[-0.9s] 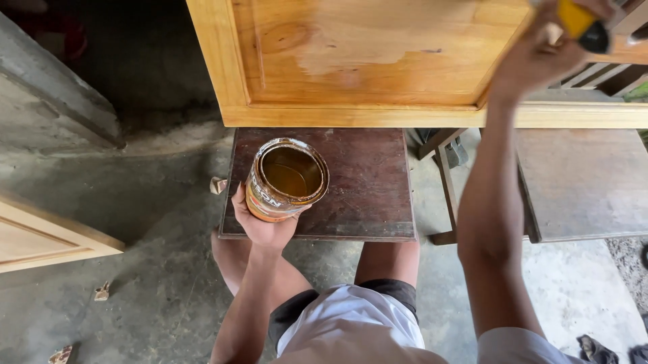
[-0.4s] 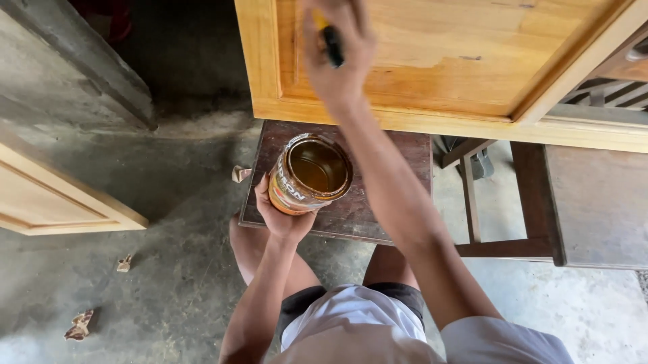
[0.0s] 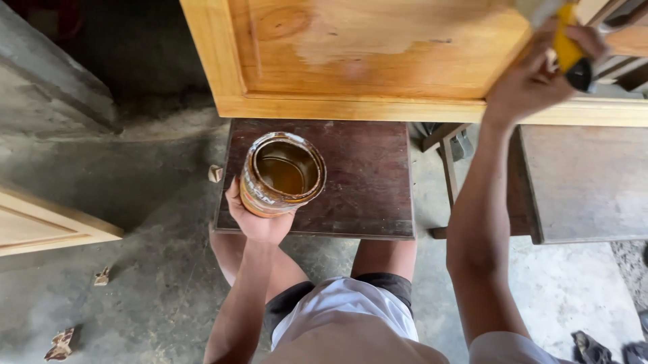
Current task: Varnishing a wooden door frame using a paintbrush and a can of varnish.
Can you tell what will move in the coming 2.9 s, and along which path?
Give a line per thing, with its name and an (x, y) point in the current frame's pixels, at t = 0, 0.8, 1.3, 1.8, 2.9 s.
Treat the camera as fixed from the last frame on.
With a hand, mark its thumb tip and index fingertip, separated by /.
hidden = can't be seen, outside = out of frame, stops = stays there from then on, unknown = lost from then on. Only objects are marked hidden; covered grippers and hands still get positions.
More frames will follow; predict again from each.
paintbrush with yellow and black handle: (565, 38) (545, 38) (262, 43) (573, 58) outside
right hand: (546, 26)/(557, 29) (514, 23)/(529, 27) (265, 44)/(257, 42) (545, 59)/(549, 54) outside

